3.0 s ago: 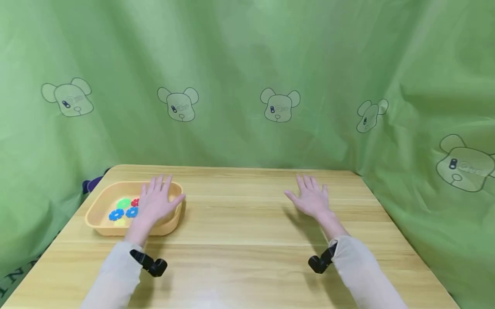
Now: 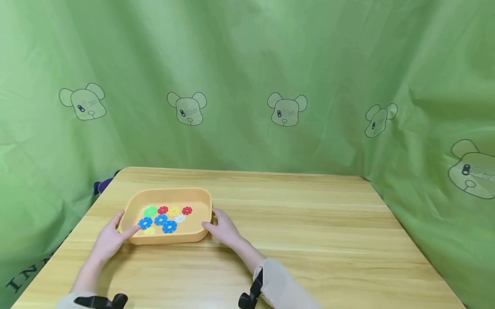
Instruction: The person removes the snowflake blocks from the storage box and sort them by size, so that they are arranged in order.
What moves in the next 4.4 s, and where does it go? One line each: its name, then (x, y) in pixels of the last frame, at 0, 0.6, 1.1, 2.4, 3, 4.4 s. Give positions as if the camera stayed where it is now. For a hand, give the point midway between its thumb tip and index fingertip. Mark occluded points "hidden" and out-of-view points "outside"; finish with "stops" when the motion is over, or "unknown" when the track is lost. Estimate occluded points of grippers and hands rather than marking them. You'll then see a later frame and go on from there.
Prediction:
orange plastic storage box: (166, 216) (186, 219) (199, 221) (206, 221) stops
blue snowflake block: (169, 227) (188, 230) (201, 232) (206, 232) stops
yellow snowflake block: (175, 212) (192, 215) (205, 216) (210, 216) stops
blue snowflake block: (145, 223) (163, 225) (176, 226) (182, 226) stops
green snowflake block: (151, 212) (169, 214) (181, 214) (187, 214) stops
left hand: (144, 217) (163, 219) (177, 219) (184, 217) stops
right hand: (220, 213) (239, 218) (253, 222) (236, 196) (217, 222) (221, 225)

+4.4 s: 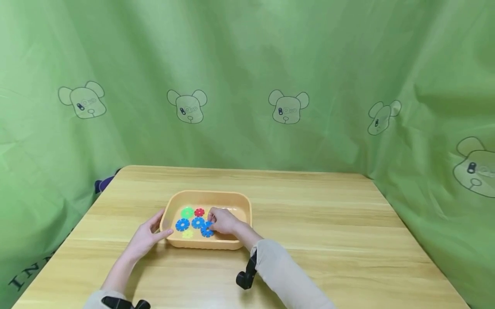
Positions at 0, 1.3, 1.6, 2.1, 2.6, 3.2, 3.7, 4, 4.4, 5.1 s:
blue snowflake block: (207, 229) (258, 202) (266, 214) (266, 224) stops
right hand: (222, 224) (273, 199) (282, 210) (281, 218) (281, 217) (271, 196) (241, 189) (227, 194) (224, 204) (224, 215)

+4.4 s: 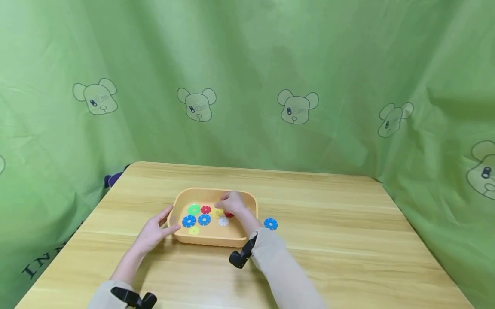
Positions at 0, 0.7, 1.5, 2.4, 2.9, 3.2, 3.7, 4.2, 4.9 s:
yellow snowflake block: (217, 213) (217, 213) (218, 211) (247, 194) (281, 211) (285, 223) stops
right hand: (230, 203) (230, 213) (233, 206) (264, 191) (297, 208) (300, 218) (299, 219) (301, 215) (262, 188)

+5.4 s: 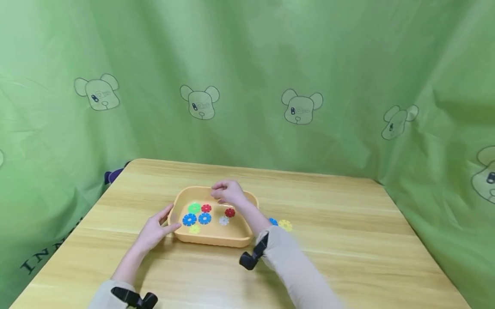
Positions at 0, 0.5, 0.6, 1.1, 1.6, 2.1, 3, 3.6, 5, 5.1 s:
blue snowflake block: (189, 220) (189, 220) (189, 220) (189, 220) (188, 221) (189, 221) (197, 216) (224, 206) (301, 226) (301, 226)
right hand: (225, 191) (205, 207) (204, 208) (203, 216) (201, 218) (204, 220) (212, 212) (240, 204) (317, 223) (316, 224)

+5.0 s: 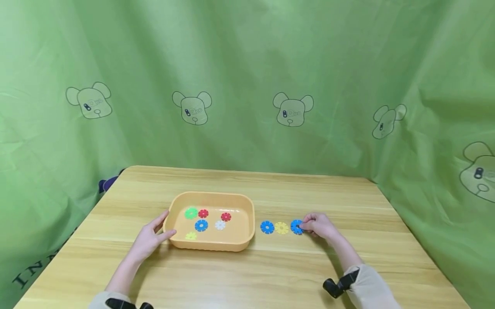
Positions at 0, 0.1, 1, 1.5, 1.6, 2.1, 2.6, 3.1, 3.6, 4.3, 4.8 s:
right hand: (312, 223) (311, 224) (310, 223) (288, 206) (281, 202) (241, 194) (213, 196) (204, 202) (204, 208) (200, 218) (202, 220)

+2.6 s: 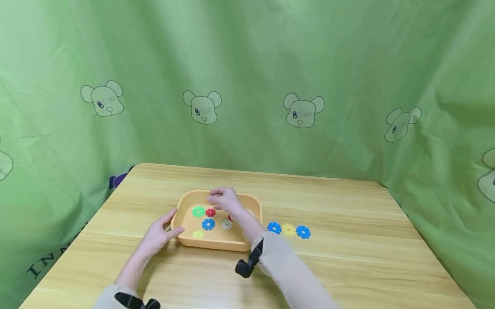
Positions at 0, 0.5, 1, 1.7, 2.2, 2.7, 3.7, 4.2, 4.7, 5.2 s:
green snowflake block: (199, 212) (199, 212) (198, 213) (194, 219) (193, 220) (193, 221) (202, 216) (224, 209) (271, 208) (311, 222)
right hand: (221, 195) (212, 201) (211, 208) (207, 217) (209, 219) (209, 221) (219, 213) (241, 207) (287, 208) (328, 222)

